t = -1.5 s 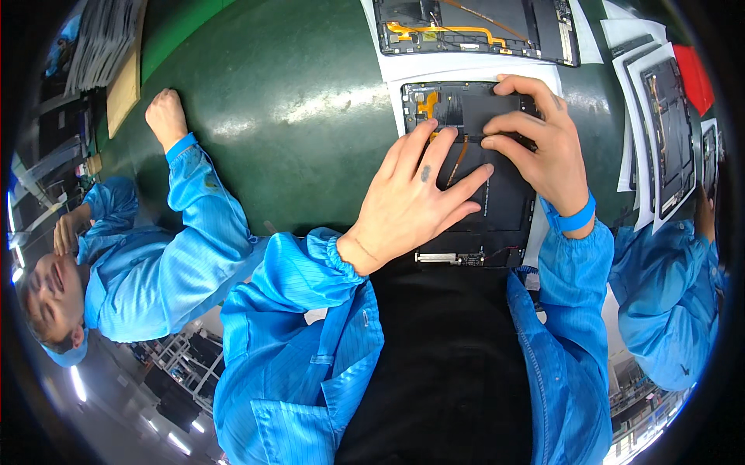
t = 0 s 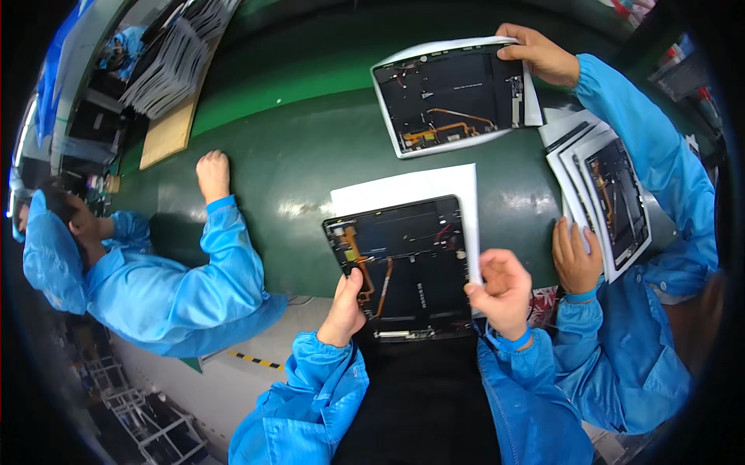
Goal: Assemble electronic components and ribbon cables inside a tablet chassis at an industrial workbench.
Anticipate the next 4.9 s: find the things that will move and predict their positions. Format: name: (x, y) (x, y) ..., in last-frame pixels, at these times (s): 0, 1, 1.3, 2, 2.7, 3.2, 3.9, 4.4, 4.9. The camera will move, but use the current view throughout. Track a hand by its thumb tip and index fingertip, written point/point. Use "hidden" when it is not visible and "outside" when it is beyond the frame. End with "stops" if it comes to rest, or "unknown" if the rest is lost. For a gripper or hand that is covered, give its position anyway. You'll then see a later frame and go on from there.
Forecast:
black tablet chassis on white sheet: (402, 267) (200, 209) stops
black tablet chassis on white sheet: (451, 98) (613, 189) (616, 190) (501, 246) (467, 245) (467, 245) (467, 245) (477, 254) (481, 245)
left hand: (358, 270)/(369, 251) (352, 218)/(342, 190) (504, 281)/(517, 252) (473, 258)/(482, 242) (446, 272)/(456, 281) (451, 291)/(457, 288) (442, 304)/(452, 296) (434, 269)/(431, 267) (447, 247)/(434, 259)
right hand: (464, 286)/(475, 254) (600, 235)/(606, 225) (608, 236)/(611, 232) (527, 237)/(530, 223) (476, 245)/(479, 238) (464, 288)/(462, 280) (482, 276)/(484, 271) (551, 299)/(553, 294) (535, 299)/(549, 275)

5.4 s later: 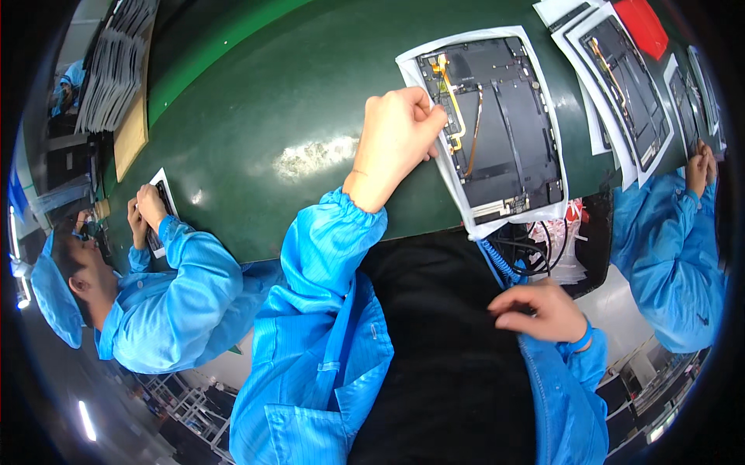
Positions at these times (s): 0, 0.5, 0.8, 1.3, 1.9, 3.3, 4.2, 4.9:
black tablet chassis on white sheet: (495, 128) (483, 123) (478, 126) (470, 129) (463, 127) stops
left hand: (441, 112)/(431, 126) (430, 111)/(420, 124) (426, 127)/(412, 139) (438, 166)/(417, 166) (450, 188)/(442, 166) (448, 180)/(445, 158) (450, 197)/(462, 158) (460, 174)/(467, 129)
right hand: (501, 324)/(499, 310) (538, 291)/(546, 308) (609, 236)/(619, 238) (474, 110)/(469, 94) (489, 155)/(487, 142) (483, 170)/(482, 158) (470, 111)/(473, 102) (474, 109)/(474, 102)

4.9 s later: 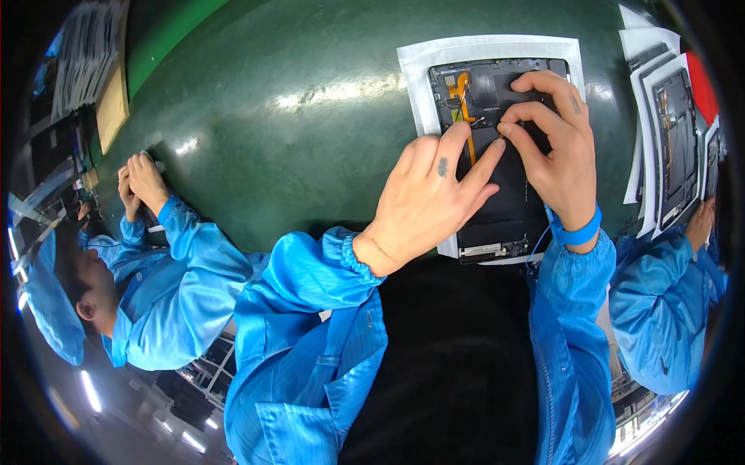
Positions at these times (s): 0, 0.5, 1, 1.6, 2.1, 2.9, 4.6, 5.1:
left hand: (480, 190)/(500, 149) (489, 169)/(499, 131) (505, 261)/(518, 244) (496, 290)/(509, 274) (469, 326)/(496, 311) (444, 334)/(475, 321) (461, 249)/(496, 242) (470, 242)/(498, 221)
right hand: (513, 126)/(516, 119) (528, 118)/(530, 108) (517, 260)/(525, 257) (520, 265)/(524, 267) (615, 267)/(616, 264) (602, 260)/(606, 240) (518, 146)/(519, 138) (519, 149)/(522, 139)

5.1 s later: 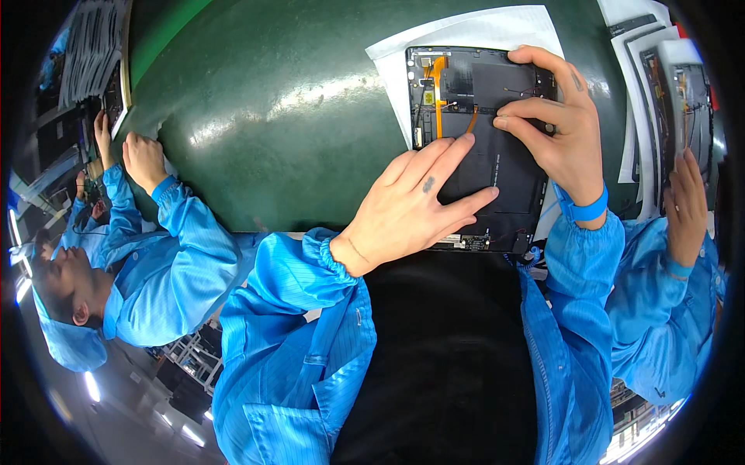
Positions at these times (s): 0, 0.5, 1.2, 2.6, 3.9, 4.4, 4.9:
black tablet chassis on white sheet: (691, 122) (691, 122) (691, 122) (691, 122) (691, 122) (691, 122) (683, 134)
left hand: (462, 221)/(490, 198) (473, 207)/(500, 170) (490, 155)/(502, 116) (257, 38)/(226, 18) (459, 125)/(467, 92) (461, 128)/(467, 99) (462, 127)/(466, 100)
right hand: (508, 122)/(511, 112) (508, 121)/(510, 112) (517, 89)/(514, 63) (658, 213)/(667, 200) (673, 200)/(672, 199) (668, 198)/(677, 195) (665, 214)/(655, 221)

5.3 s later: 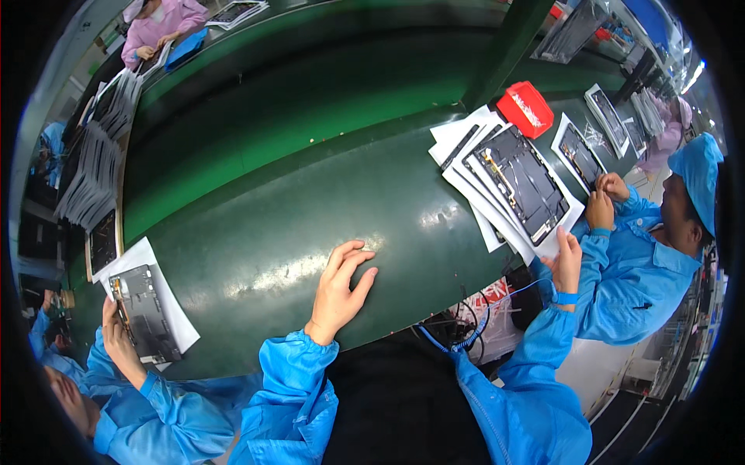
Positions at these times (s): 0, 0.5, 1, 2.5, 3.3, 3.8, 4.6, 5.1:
black tablet chassis on white sheet: (520, 183) (524, 184) (382, 247) (387, 280) stops
left hand: (372, 272)/(370, 255) (398, 279)/(397, 260) (369, 274)/(354, 248) (394, 317)/(401, 308) (398, 324)/(407, 316) (386, 328)/(392, 323) (395, 323)/(386, 300) (394, 333)/(391, 308)
right hand: (557, 227)/(553, 230) (545, 239)/(548, 226) (414, 338)/(407, 327) (402, 308)/(397, 300) (406, 308)/(403, 304) (520, 294)/(517, 291) (400, 269)/(396, 262) (394, 266)/(393, 259)

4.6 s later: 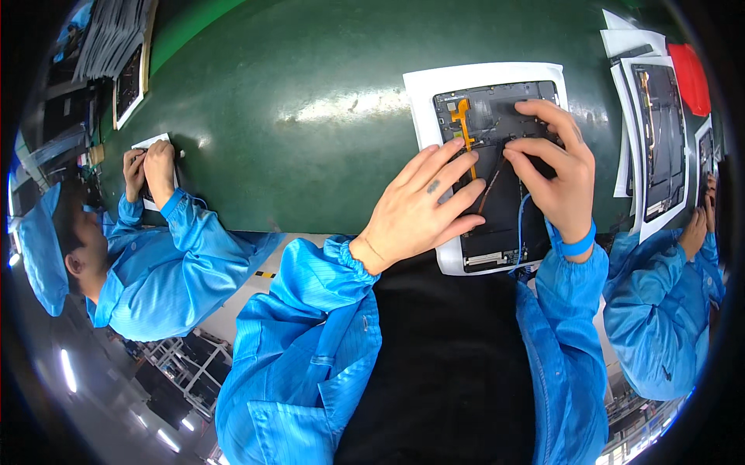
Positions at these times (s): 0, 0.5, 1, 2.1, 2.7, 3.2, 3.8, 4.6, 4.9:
left hand: (474, 221)/(479, 188) (468, 234)/(481, 202) (469, 224)/(488, 192) (487, 213)/(496, 189) (512, 250)/(525, 236) (505, 263)/(521, 247) (491, 278)/(508, 263) (490, 317)/(507, 301) (468, 255)/(468, 244)
right hand: (515, 157)/(516, 147) (508, 148)/(512, 140) (507, 149)/(511, 138) (521, 145)/(522, 132) (526, 251)/(534, 239) (531, 249)/(531, 243) (533, 245)/(537, 240) (591, 283)/(601, 271) (525, 316)/(525, 300)

